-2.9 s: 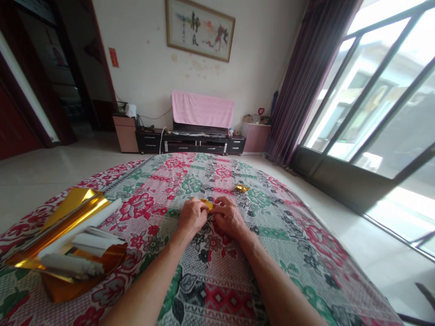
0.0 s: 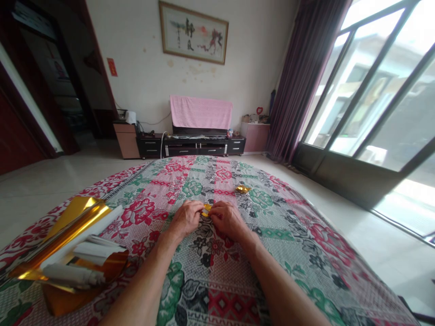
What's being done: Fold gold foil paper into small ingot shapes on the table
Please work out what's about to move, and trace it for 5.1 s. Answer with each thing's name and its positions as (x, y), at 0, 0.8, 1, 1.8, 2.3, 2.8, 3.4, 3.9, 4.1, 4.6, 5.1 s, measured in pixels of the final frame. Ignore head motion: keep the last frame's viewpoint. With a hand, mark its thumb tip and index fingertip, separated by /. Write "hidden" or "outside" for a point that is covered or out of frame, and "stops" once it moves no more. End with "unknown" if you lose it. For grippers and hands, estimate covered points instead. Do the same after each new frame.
left hand: (197, 211)/(206, 210) (200, 209)/(206, 211) (198, 209)/(205, 210) (200, 209)/(206, 211) (197, 210)/(205, 211) (205, 210)/(209, 210) (207, 212)/(209, 210) (202, 213)/(207, 215) (203, 213)/(208, 216) (206, 212)/(208, 215) (207, 208)/(207, 212)

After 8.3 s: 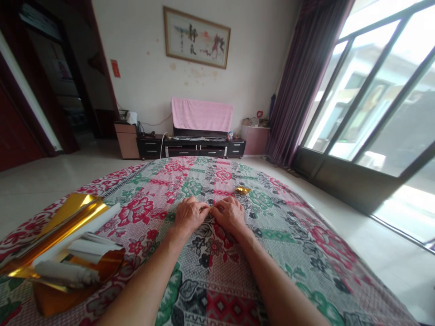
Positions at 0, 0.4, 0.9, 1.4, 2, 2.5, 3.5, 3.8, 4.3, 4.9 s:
small folded gold foil piece: (210, 210) (209, 210) (208, 208) (208, 208) (211, 199) (212, 200) (211, 202) (212, 203) (210, 202) (208, 200)
left hand: (208, 208)/(207, 207) (202, 208)/(206, 208) (197, 209)/(205, 204) (201, 210)/(208, 200) (203, 200)/(208, 199) (206, 205)/(208, 199) (202, 206)/(205, 205) (202, 207)/(209, 205) (205, 205)/(208, 202) (204, 198)/(206, 197)
right hand: (214, 207)/(214, 208) (215, 208)/(214, 209) (216, 209)/(214, 207) (215, 208)/(212, 207) (218, 198)/(217, 195) (218, 198)/(217, 196) (216, 203)/(216, 198) (216, 202)/(218, 200) (214, 204)/(210, 199) (215, 197)/(209, 204)

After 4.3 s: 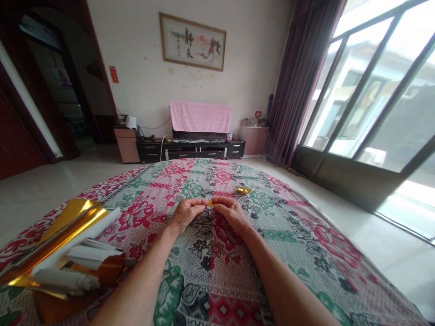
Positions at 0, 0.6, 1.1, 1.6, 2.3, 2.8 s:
right hand: (214, 206)/(210, 201) (215, 199)/(210, 206) stops

